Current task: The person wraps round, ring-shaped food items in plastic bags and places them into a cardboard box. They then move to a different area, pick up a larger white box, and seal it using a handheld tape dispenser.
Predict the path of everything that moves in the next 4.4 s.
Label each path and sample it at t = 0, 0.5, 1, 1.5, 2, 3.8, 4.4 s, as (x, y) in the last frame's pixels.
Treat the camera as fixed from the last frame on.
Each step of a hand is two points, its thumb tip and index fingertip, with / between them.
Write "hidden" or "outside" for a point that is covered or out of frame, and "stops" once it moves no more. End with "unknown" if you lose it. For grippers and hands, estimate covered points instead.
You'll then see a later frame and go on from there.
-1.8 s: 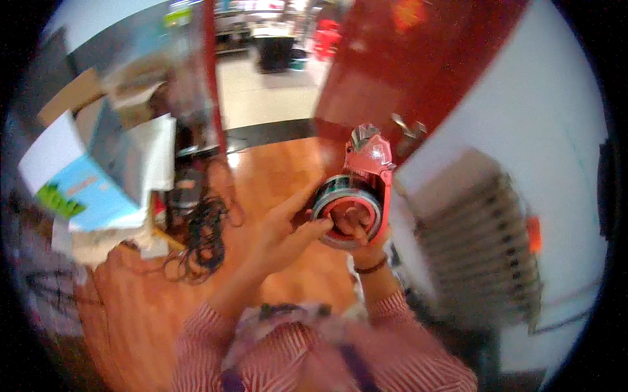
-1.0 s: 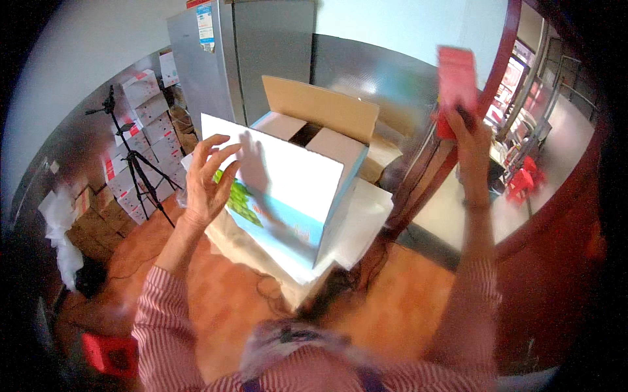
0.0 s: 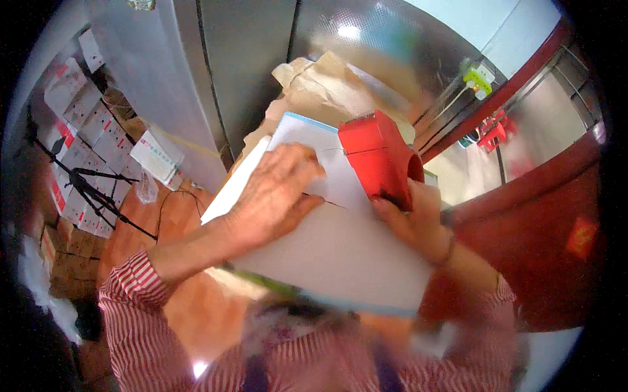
red handheld tape dispenser: (379, 159) (364, 171) (352, 169) (355, 171) (360, 172) (407, 185) (346, 173)
white and blue cardboard box: (329, 225) (327, 229) (319, 213) (316, 213) (316, 213) (319, 207) (325, 226)
left hand: (320, 202)/(326, 184) (307, 194)/(313, 181) (296, 118)/(310, 154) (284, 126)/(300, 153) (272, 137)/(279, 141) (253, 148)/(265, 136) (349, 143)/(360, 124)
right hand: (376, 207)/(386, 182) (403, 165)/(371, 163) (384, 182)/(370, 182) (385, 188)/(373, 180) (399, 182)/(390, 180) (439, 191)/(426, 178) (371, 168)/(354, 180)

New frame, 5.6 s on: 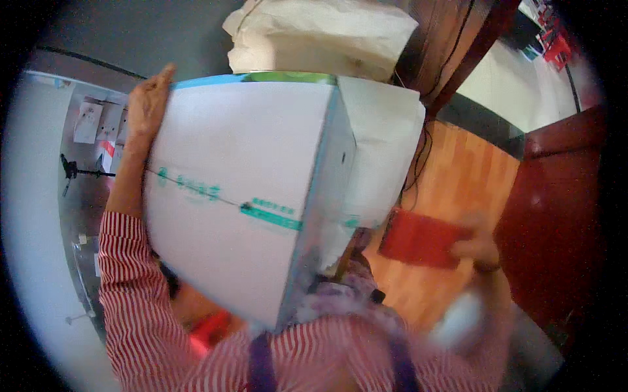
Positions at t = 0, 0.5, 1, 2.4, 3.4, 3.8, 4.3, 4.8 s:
red handheld tape dispenser: (422, 239) (372, 225) (433, 133) outside (223, 275) (410, 256) (444, 228) (416, 226)
white and blue cardboard box: (250, 196) (240, 200) (257, 173) (228, 211) (228, 211) (228, 211) (228, 211) (260, 197)
left hand: (171, 71)/(167, 76) (160, 74)/(154, 77) (185, 72)/(182, 74) (125, 250)/(129, 235) (120, 260)/(135, 260) (112, 158)/(120, 165) (168, 158)/(170, 167) (230, 170)/(232, 166)
right hand: (445, 257)/(446, 235) (386, 232)/(397, 229) (405, 167)/(429, 158) (421, 0)/(412, 13) (241, 337)/(237, 276) (440, 321)/(466, 279) (469, 264)/(480, 220) (445, 241)/(455, 208)

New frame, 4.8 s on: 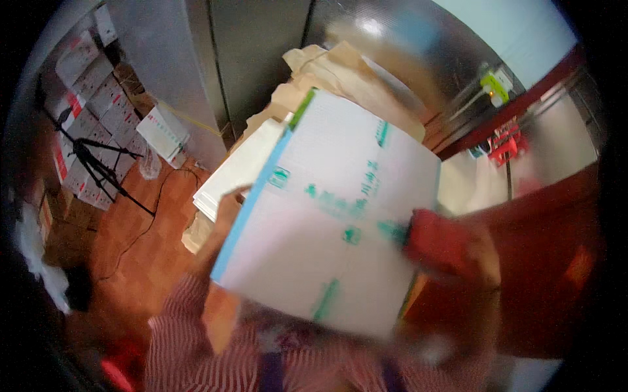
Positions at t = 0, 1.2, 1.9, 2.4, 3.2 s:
red handheld tape dispenser: (439, 245) (417, 274) (401, 265) (405, 275) (424, 216)
white and blue cardboard box: (329, 216) (458, 226) (440, 228) (410, 232) (351, 212)
left hand: (251, 187)/(250, 184) (389, 143)/(380, 108) (380, 142)/(376, 106) (389, 146)/(382, 106) (249, 172)/(256, 173)
right hand: (462, 247)/(460, 233) (429, 279)/(424, 271) (413, 270)/(408, 270) (411, 273)/(414, 268) (394, 215)/(405, 218)

